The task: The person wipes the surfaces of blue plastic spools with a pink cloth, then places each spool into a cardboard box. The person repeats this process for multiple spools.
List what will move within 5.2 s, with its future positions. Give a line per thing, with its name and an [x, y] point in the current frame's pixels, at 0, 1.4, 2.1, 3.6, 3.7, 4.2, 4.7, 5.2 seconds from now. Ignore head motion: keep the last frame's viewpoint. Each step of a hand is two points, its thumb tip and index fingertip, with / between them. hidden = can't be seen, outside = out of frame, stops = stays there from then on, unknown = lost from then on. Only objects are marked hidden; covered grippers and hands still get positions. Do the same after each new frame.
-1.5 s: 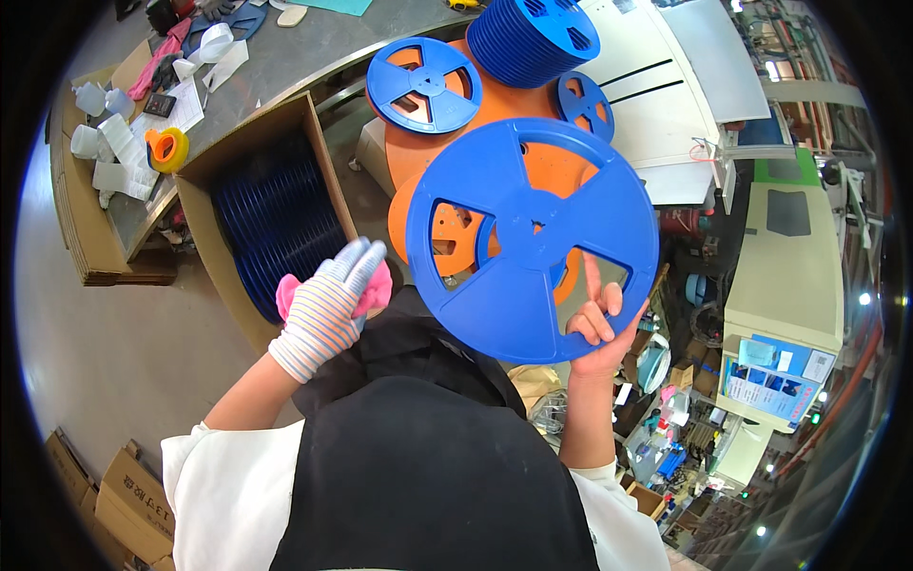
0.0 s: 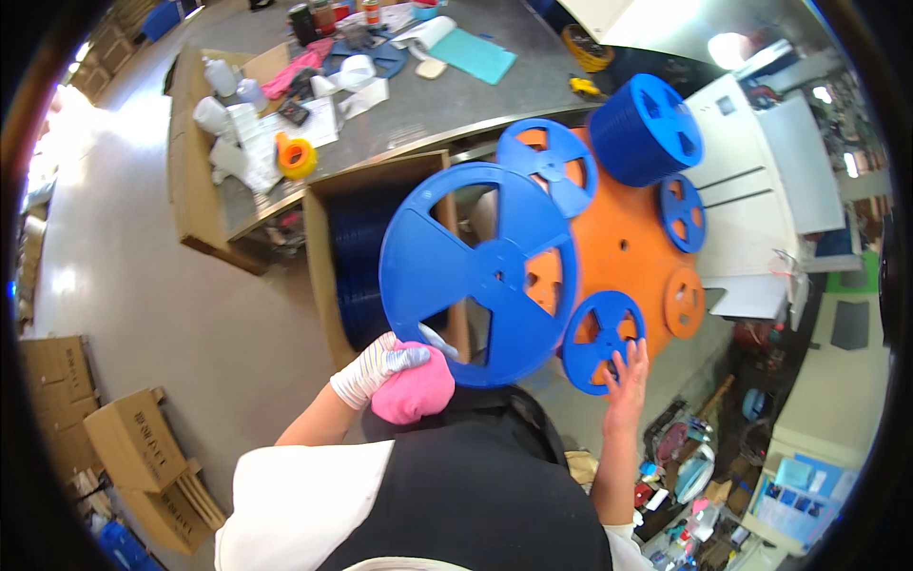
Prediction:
pink cloth: [415, 385] [369, 402] [349, 417] [378, 406] [383, 396] [380, 423] [406, 412] [402, 353]
blue plastic spool: [605, 343] [605, 343] [602, 379] hidden hidden hidden hidden hidden
blue plastic spool: [548, 167] [548, 167] [548, 167] [548, 167] [548, 167] [548, 167] [561, 176] [565, 258]
left hand: [430, 352]/[442, 348] [375, 373]/[365, 365] [368, 396]/[357, 381] [383, 380]/[381, 375] [392, 389]/[394, 381] [392, 423]/[378, 412] [420, 417]/[396, 397] [409, 354]/[389, 327]
right hand: [644, 364]/[641, 342] [552, 429]/[556, 420] [556, 426]/[565, 419] [559, 397]/[561, 396] [550, 376]/[551, 375] [518, 246]/[530, 227] [588, 205]/[586, 202] [664, 289]/[645, 290]

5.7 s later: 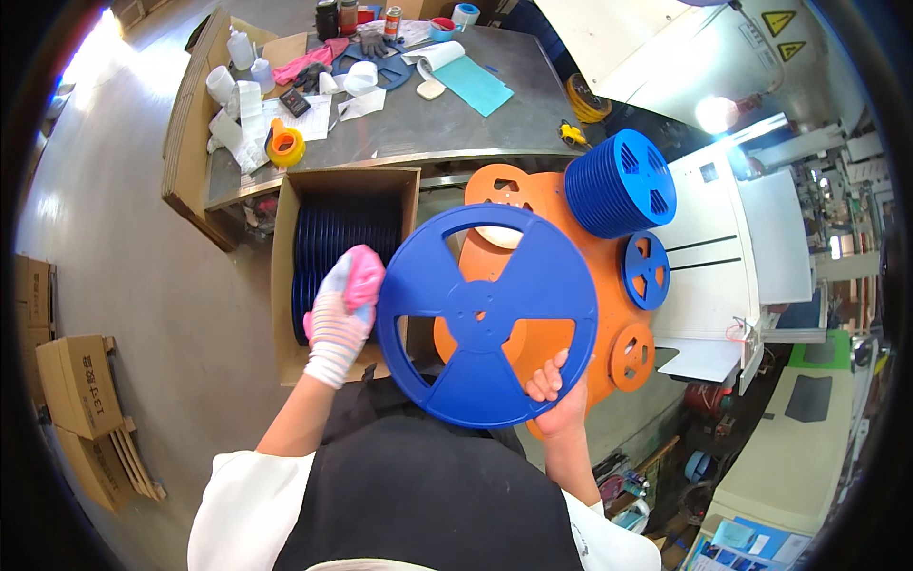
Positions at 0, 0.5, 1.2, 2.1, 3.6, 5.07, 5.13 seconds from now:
pink cloth: [357, 283] [467, 323] [380, 322] [384, 371] [288, 335] [295, 374] [291, 372]
blue plastic spool: [485, 315] [498, 337] [509, 295] [472, 294] [278, 264] hidden hidden
left hand: [358, 279]/[358, 265] [464, 341]/[484, 316] [391, 336]/[420, 310] [378, 356]/[389, 350] [281, 318]/[275, 321] [281, 358]/[274, 356] [280, 350]/[276, 345]
right hand: [579, 353]/[562, 363] [561, 375]/[555, 385] [604, 332]/[593, 338] [580, 334]/[575, 311] [533, 348]/[530, 336] [426, 317]/[420, 310] [415, 315]/[408, 307]

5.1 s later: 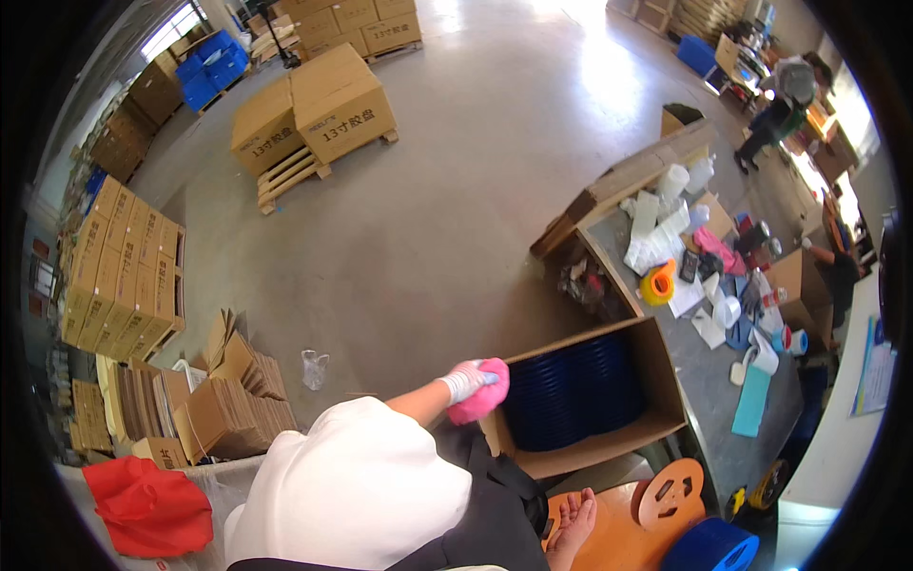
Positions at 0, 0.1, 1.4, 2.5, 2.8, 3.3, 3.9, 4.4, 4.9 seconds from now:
pink cloth: [481, 393] [488, 394] [578, 460] [545, 455] [545, 418] [569, 401] [567, 469] [568, 546] [577, 484]
stack of blue spools: [718, 552] [718, 552] [718, 552] outside [623, 552] [601, 545] [590, 557] outside outside
left hand: [494, 377]/[487, 364] [509, 381]/[505, 370] [595, 495]/[603, 480] [564, 482]/[575, 462] [561, 444]/[574, 419] [579, 421]/[601, 391] [572, 477]/[607, 458] [584, 548]/[601, 549] [585, 486]/[598, 488]
right hand: [590, 501]/[589, 491] [591, 494]/[590, 483] [647, 555]/[652, 559] [659, 566]/[661, 565] outside outside outside outside outside

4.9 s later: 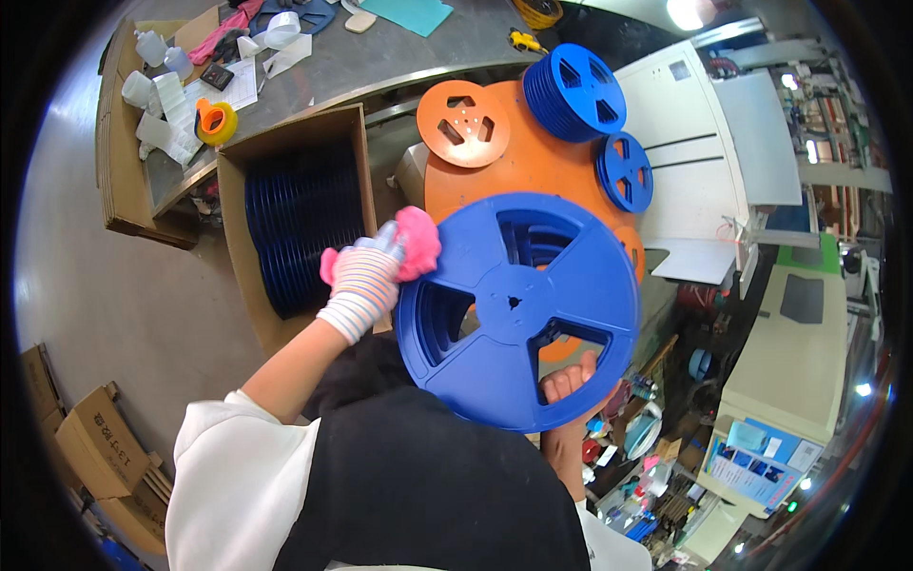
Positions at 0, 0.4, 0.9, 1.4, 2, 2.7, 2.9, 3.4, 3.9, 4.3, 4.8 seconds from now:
pink cloth: [405, 246] [299, 272] [314, 312] [432, 217] [482, 153] stops
stack of blue spools: [516, 310] [537, 300] [513, 245] [481, 254] stops
open cardboard box of spools: [300, 228] [300, 228] [300, 228] [300, 228] [310, 238] [325, 272] stops
left hand: [379, 266]/[389, 245] [311, 286]/[296, 257] [303, 312]/[310, 298] [430, 210]/[428, 177] [260, 304]/[237, 294] [286, 345]/[278, 331] [274, 355]/[266, 344] [283, 371]/[277, 359] stops
right hand: [624, 379]/[589, 377] [637, 372]/[609, 377] [450, 284]/[469, 275] [440, 322]/[455, 284] [372, 282]/[384, 267] [392, 285]/[400, 269] [371, 281]/[368, 251] [344, 233]/[355, 217] [353, 230]/[353, 222] [348, 234]/[341, 225] [338, 235]/[333, 231]

